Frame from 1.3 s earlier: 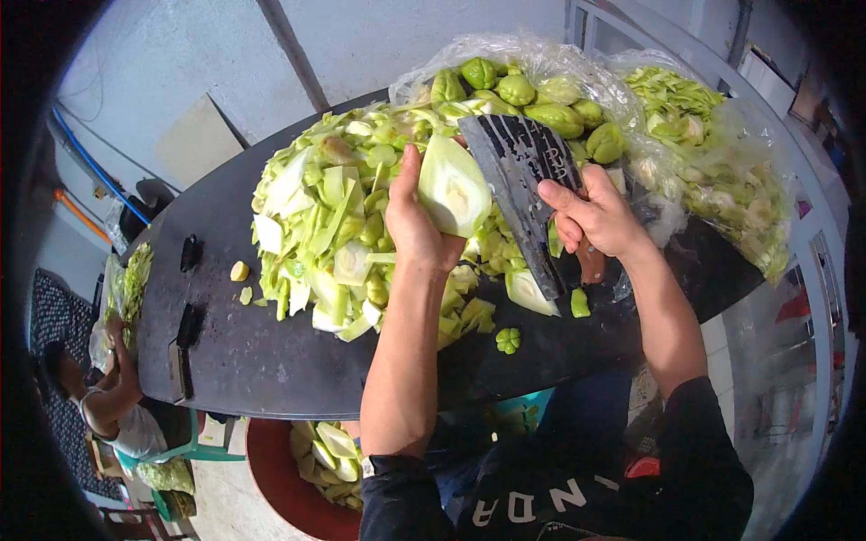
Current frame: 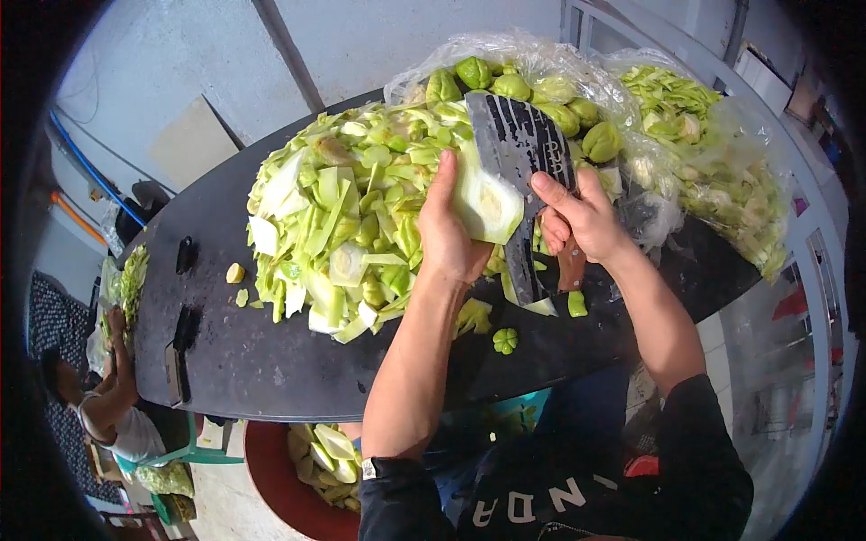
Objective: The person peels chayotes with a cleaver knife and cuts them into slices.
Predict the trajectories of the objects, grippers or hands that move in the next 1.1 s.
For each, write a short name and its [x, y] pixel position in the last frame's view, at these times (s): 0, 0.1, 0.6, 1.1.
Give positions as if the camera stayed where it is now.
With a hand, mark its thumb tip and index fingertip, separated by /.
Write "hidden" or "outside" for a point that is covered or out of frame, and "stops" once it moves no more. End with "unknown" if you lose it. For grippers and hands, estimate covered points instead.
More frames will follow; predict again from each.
pale green chayote half: [486, 200] [487, 200] [393, 190] [376, 195]
dark cleaver with wooden handle: [525, 170] [523, 173] [483, 210] [443, 248]
left hand: [442, 151]/[490, 148] [443, 154]/[491, 153] [324, 188]/[369, 158] [313, 199]/[363, 161]
right hand: [535, 177]/[546, 209] [536, 178]/[546, 206] [502, 238]/[514, 228] [496, 269]/[501, 262]

